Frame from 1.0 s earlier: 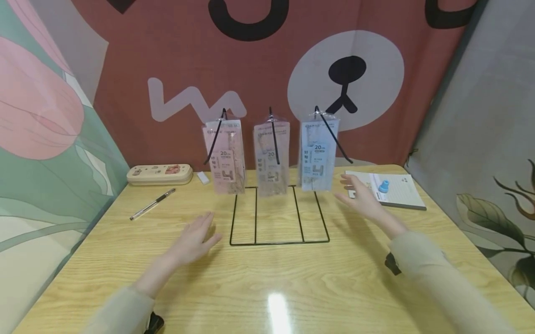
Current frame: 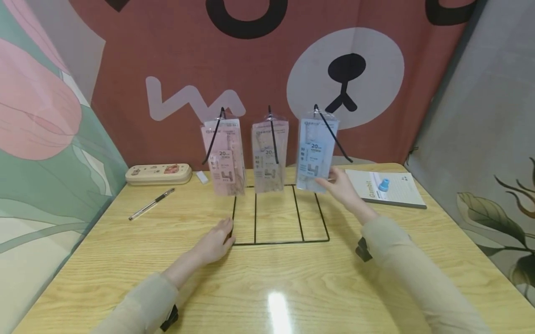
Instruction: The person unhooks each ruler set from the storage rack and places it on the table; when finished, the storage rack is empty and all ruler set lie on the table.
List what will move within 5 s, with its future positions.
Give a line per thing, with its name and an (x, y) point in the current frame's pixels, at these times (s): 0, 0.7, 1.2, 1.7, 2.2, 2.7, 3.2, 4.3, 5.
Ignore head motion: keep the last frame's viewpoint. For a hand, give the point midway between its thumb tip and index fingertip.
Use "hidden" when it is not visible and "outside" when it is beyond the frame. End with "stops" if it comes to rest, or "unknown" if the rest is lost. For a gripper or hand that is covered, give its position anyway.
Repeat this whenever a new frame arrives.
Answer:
blue ruler set: (317, 155) (322, 175) (346, 215) (379, 223) (360, 225) (353, 231) stops
grayish-pink ruler set: hidden (310, 152) (310, 152) (310, 152) (310, 152) (310, 152) (310, 152) (327, 189) (381, 222)
right hand: (320, 173) (326, 194) (352, 234) (390, 233) (375, 231) (353, 192) (323, 171) (336, 214) (401, 251)

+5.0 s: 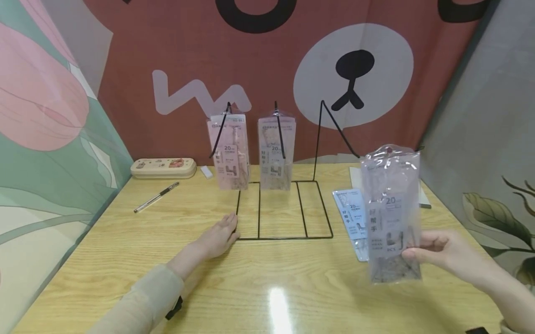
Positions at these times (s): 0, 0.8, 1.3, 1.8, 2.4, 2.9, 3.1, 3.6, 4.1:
grayish-pink ruler set: (391, 217) (407, 224) (403, 221) stops
grayish-pink ruler set: (276, 154) (276, 154) (276, 154) (276, 154) (276, 155) (277, 173) (280, 184) (288, 226) (371, 216)
right hand: (406, 250) (424, 236) (399, 205) (330, 188) (282, 176) (283, 192) (288, 207) (303, 249) (388, 235)

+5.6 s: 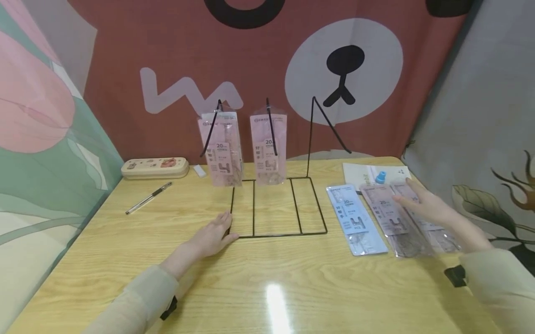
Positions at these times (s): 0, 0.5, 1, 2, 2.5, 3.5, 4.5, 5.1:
pink ruler set: (222, 152) (222, 152) (222, 152) (222, 152) (222, 154) (210, 185) (187, 221) (199, 225)
left hand: (236, 226) (236, 225) (236, 226) (209, 169) (219, 169) (208, 207) (183, 226) (185, 207)
right hand: (404, 186) (333, 205) (315, 218) unknown

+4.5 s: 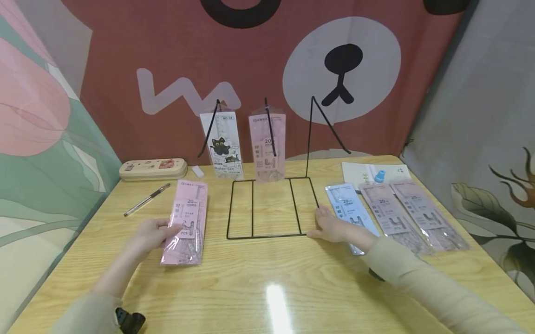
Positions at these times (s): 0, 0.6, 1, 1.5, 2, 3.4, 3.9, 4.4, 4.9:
pink ruler set: (186, 223) (199, 226) stops
white ruler set with black cat print: (222, 146) (222, 146) (222, 146) (222, 146) (225, 148) (151, 190) (154, 214) (163, 227) (166, 230)
left hand: (182, 228) (184, 208) (199, 167) (214, 160) (227, 164) (167, 217) (146, 228) (154, 230) (193, 191)

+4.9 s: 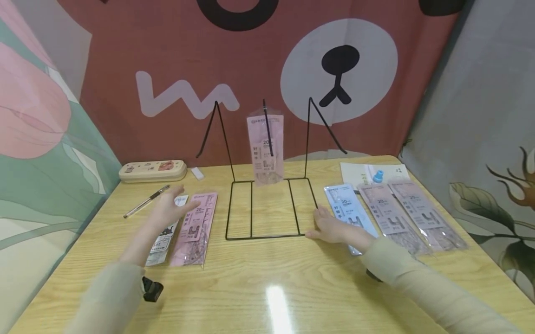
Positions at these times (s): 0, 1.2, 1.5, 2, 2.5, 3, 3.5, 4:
pink ruler set: (266, 148) (266, 150) (267, 159) (268, 190) (232, 209) (141, 214) (131, 229) (130, 231)
left hand: (191, 192) (266, 167) (268, 179) (264, 211) (222, 233) (138, 227) (119, 233) unknown

